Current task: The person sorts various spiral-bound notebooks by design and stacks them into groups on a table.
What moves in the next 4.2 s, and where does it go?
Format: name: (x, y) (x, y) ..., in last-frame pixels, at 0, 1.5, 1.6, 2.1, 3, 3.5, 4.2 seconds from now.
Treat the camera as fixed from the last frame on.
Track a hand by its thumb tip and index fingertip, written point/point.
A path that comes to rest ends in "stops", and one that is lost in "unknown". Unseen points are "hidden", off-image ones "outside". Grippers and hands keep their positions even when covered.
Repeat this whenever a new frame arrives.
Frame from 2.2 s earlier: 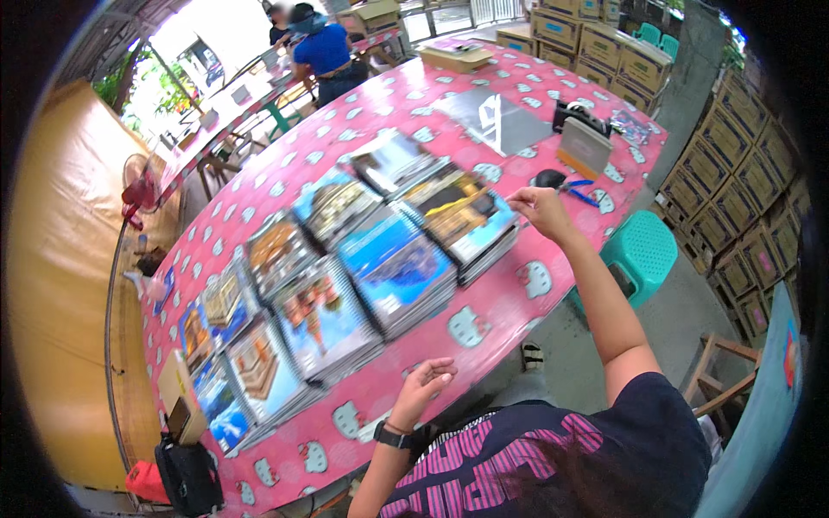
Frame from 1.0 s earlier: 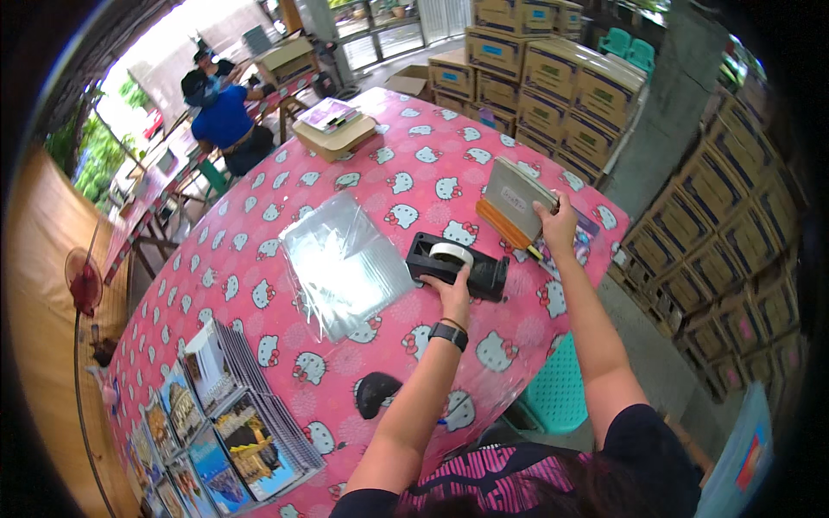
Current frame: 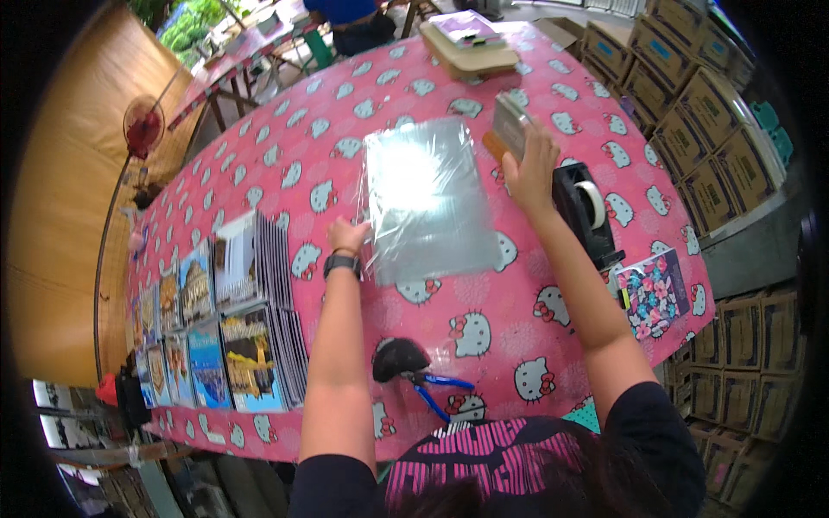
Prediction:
black tape dispenser: (586, 214) (586, 214) (599, 212) (640, 165) stops
wooden stand with grey upright plates: (512, 131) (536, 132) stops
stack of clear plastic bags: (427, 201) (518, 338) (529, 334) (558, 279) (619, 315) (633, 301) (633, 301)
black curved pad: (399, 359) (549, 323) (552, 323) (587, 248) (643, 296) (645, 286) (648, 273)
blue-handled pliers: (434, 387) (556, 354) (567, 348) (597, 279) (652, 320) stops
floral notebook in plastic wrap: (652, 294) (652, 294) (652, 294) (652, 294) (739, 345) (660, 277) (486, 126)
left hand: (365, 223)/(342, 214) (495, 379)/(492, 368) (486, 367)/(482, 359) (522, 299)/(516, 287) (591, 329)/(589, 313) (581, 322)/(562, 290) (489, 300)/(490, 291)
right hand: (510, 153)/(527, 123) (561, 309)/(590, 277) (602, 270)/(641, 250) (636, 202)/(660, 194) (751, 379)/(751, 376) (686, 315)/(685, 308) (649, 250)/(665, 240)

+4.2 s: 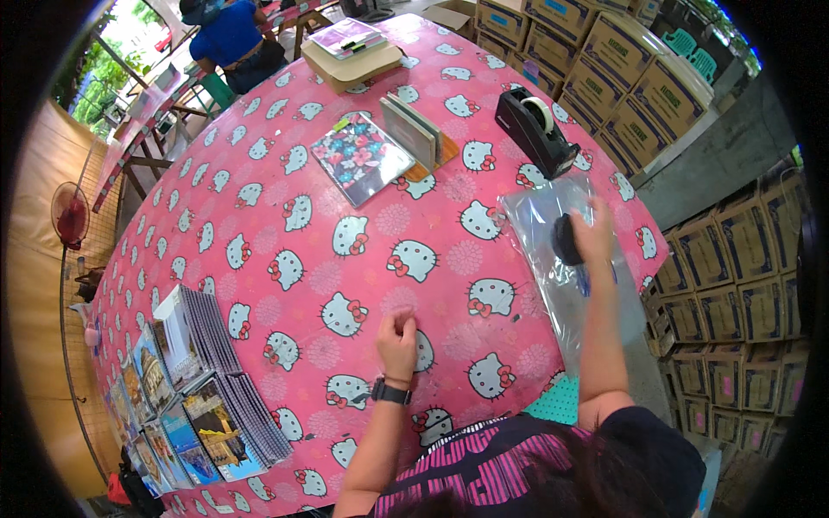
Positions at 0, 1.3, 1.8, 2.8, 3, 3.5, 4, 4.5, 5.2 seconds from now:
stack of clear plastic bags: (565, 272) (565, 272) (565, 272) (565, 272) (565, 272) (566, 268) (544, 297) stops
black curved pad: (566, 240) (331, 178) (366, 153) (311, 180) stops
blue-handled pliers: (584, 277) (358, 187) (335, 181) (335, 181) (335, 181) (335, 181) (335, 181) hidden hidden
floral notebook in plastic wrap: (361, 158) (361, 158) (372, 148) (309, 182) (314, 168) stops
Edinburgh Castle notebook: (222, 430) (222, 430) (222, 430) (222, 430) (222, 430) (222, 430) (225, 432) (298, 500) hidden
Svartifoss waterfall notebook: (177, 338) (177, 338) (177, 338) (177, 338) (177, 338) (177, 338) (177, 338) (177, 338) (260, 507)
left hand: (414, 319)/(412, 311) (318, 175)/(307, 167) (381, 164)/(341, 150) (289, 198)/(274, 199) (375, 239)/(368, 236) (493, 311)/(476, 287) (314, 476)/(326, 465) (287, 516)/(285, 501) outside/(257, 506)
right hand: (563, 213)/(577, 197) (361, 172)/(359, 153) (577, 234)/(574, 226) (420, 153)/(423, 124) (616, 211)/(621, 202) (585, 276)/(600, 260) (259, 468)/(229, 455) (206, 449)/(192, 424) (268, 513)/(261, 496)

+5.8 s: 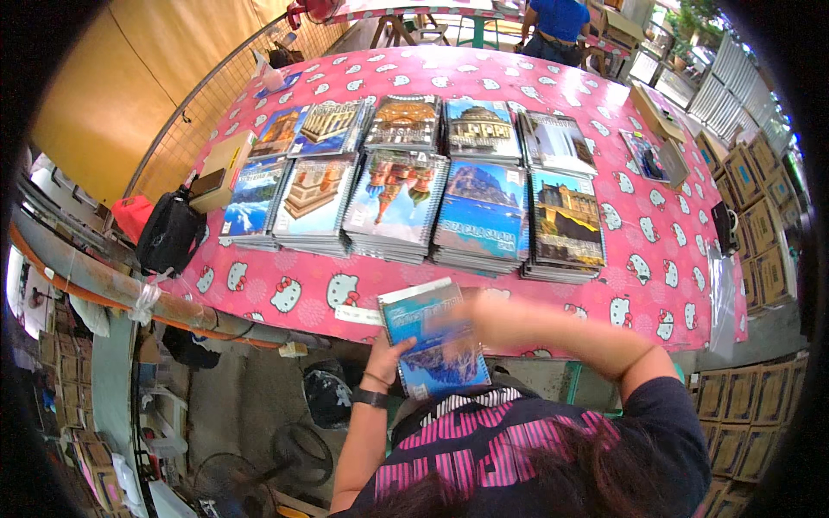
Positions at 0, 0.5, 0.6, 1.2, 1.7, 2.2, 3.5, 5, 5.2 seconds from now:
Ibiza blue sea notebook: (434, 339) (392, 328) (394, 361) hidden hidden hidden hidden hidden hidden
Bode Museum notebook: (482, 129) (436, 183) (399, 288) hidden hidden hidden hidden hidden hidden
St. Basil's Cathedral notebook: (396, 196) (396, 196) (396, 196) (385, 319) (367, 314) (350, 307) hidden hidden hidden
Hagia Sophia notebook: (404, 123) (404, 123) (404, 123) (404, 123) (403, 127) (386, 230) hidden hidden hidden
Parthenon notebook: (333, 124) (333, 124) (333, 124) (333, 124) (333, 124) (333, 124) (337, 315) hidden hidden
Torre de Belem notebook: (280, 131) (280, 131) (280, 131) (280, 131) (280, 131) (280, 131) (280, 131) (340, 336) (397, 339)
left hand: (411, 332)/(414, 319) (349, 315)/(366, 310) (351, 314)/(371, 307) (361, 320)/(365, 306) (348, 328)/(343, 315) (309, 304)/(327, 298) (295, 307)/(309, 301) (320, 332)/(324, 316) (378, 335)/(381, 317)
right hand: (460, 305)/(449, 278) (463, 206)/(450, 188) (420, 278)/(412, 241) (389, 183)/(387, 163) (398, 148)/(395, 131) (392, 255)/(381, 242) (276, 250)/(273, 220) (414, 255)/(416, 207) (561, 272)/(565, 216)

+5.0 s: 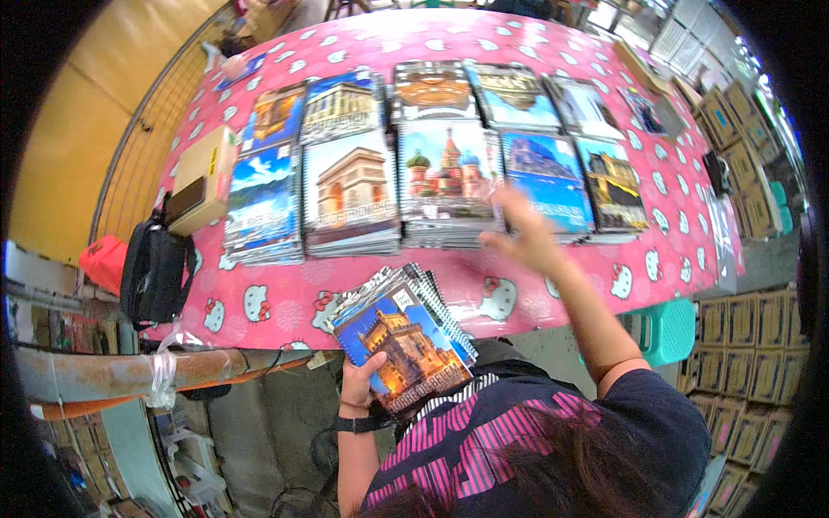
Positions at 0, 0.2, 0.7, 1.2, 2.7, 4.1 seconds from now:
Torre de Belem notebook: (403, 350) (468, 335) hidden hidden hidden hidden
Edinburgh Castle notebook: (610, 184) (617, 188) (570, 317) (538, 322) hidden hidden
Svartifoss waterfall notebook: (584, 107) (584, 107) (584, 107) (585, 107) (497, 328) hidden
Ibiza blue sea notebook: (547, 181) (547, 181) (547, 181) (547, 181) (549, 200) (420, 266)
Bode Museum notebook: (513, 96) (513, 96) (513, 96) (513, 96) (513, 96) (444, 323)
left hand: (387, 354)/(380, 333) (454, 339)/(447, 318) (508, 309)/(518, 301) (495, 325)/(496, 324) (457, 326)/(463, 319) (419, 325)/(430, 312)
right hand: (489, 248)/(487, 196) (606, 237)/(606, 185) (582, 371)/(567, 338) (574, 136)/(580, 116) (535, 288)/(513, 269) (458, 254)/(441, 212)

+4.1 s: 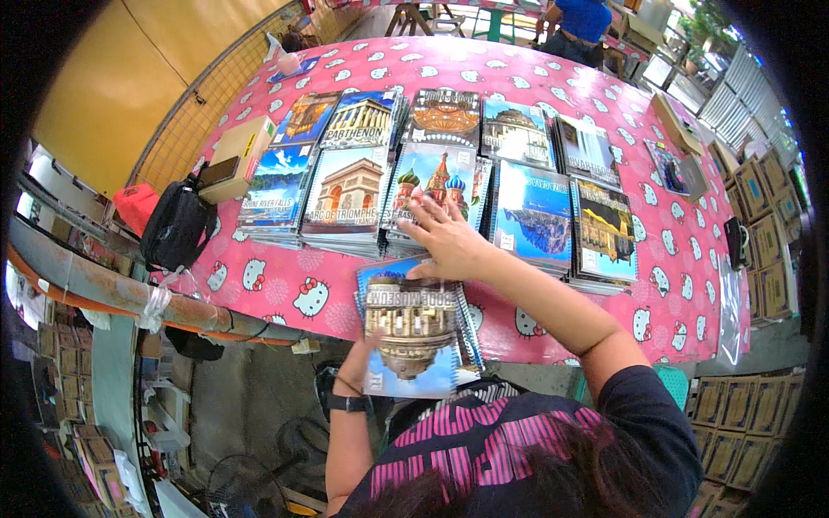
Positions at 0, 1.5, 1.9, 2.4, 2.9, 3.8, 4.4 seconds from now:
Hagia Sophia notebook: (444, 118) (375, 332) hidden hidden hidden hidden hidden
Arc de Triomphe notebook: (347, 189) (339, 191) (356, 325) (351, 331) hidden hidden hidden
Parthenon notebook: (363, 118) (363, 118) (363, 118) (331, 131) (356, 340) hidden hidden
Rhine River Falls notebook: (276, 186) (276, 186) (276, 186) (276, 186) (277, 188) (370, 323) (378, 331)
Torre de Belem notebook: (306, 118) (306, 118) (306, 118) (306, 118) (306, 118) (306, 121) (316, 245)
left hand: (376, 325)/(394, 319) (344, 338)/(350, 321) (326, 331)/(349, 324) (311, 330)/(335, 330) (324, 335)/(349, 329) (333, 341)/(335, 330) (330, 337)/(342, 330)
right hand: (419, 267)/(410, 227) (348, 245)/(340, 218) (349, 216)/(345, 196) (351, 156)/(355, 154) (290, 271)/(280, 232) (308, 156)/(307, 132) (358, 263)/(343, 250)

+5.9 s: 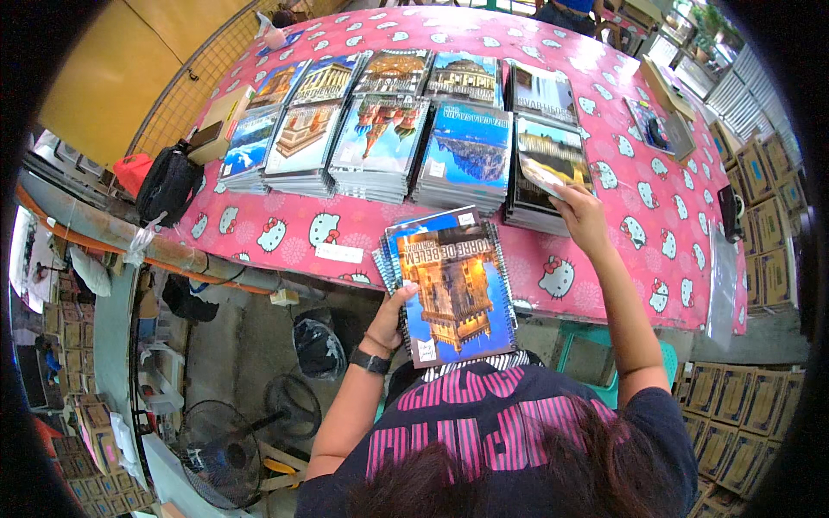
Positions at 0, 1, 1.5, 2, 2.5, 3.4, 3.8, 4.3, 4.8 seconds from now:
Edinburgh Castle notebook: (551, 175) (438, 276) hidden hidden hidden hidden hidden hidden hidden
Svartifoss waterfall notebook: (543, 92) (532, 87) (418, 267) (409, 270) hidden hidden hidden hidden hidden
Ibiza blue sea notebook: (466, 146) (466, 146) (466, 150) (475, 122) (407, 254) (412, 255) (417, 254) (415, 314) hidden
Bode Museum notebook: (464, 79) (464, 79) (464, 79) (464, 79) (464, 79) (464, 79) (459, 77) (412, 239) hidden
St. Basil's Cathedral notebook: (380, 135) (380, 135) (380, 135) (380, 135) (380, 135) (380, 135) (380, 135) (377, 132) (406, 250)
Edinburgh Castle notebook: (549, 145) (549, 145) (549, 145) (549, 145) (549, 145) (545, 159) (530, 138) stops
left hand: (412, 287)/(424, 280) (417, 281)/(372, 235) (397, 268)/(371, 240) (386, 265)/(373, 245) (396, 267)/(369, 241) (400, 260)/(377, 235) (406, 263)/(362, 223) (393, 246)/(363, 208) (371, 242)/(358, 217)
right hand: (554, 210)/(550, 189) (551, 86)/(548, 81) (474, 222)/(471, 181) (517, 155)/(502, 138) (482, 148)/(481, 124) (568, 164)/(585, 145) (450, 101)/(453, 95) (382, 175)/(378, 133) (375, 152)/(358, 144)

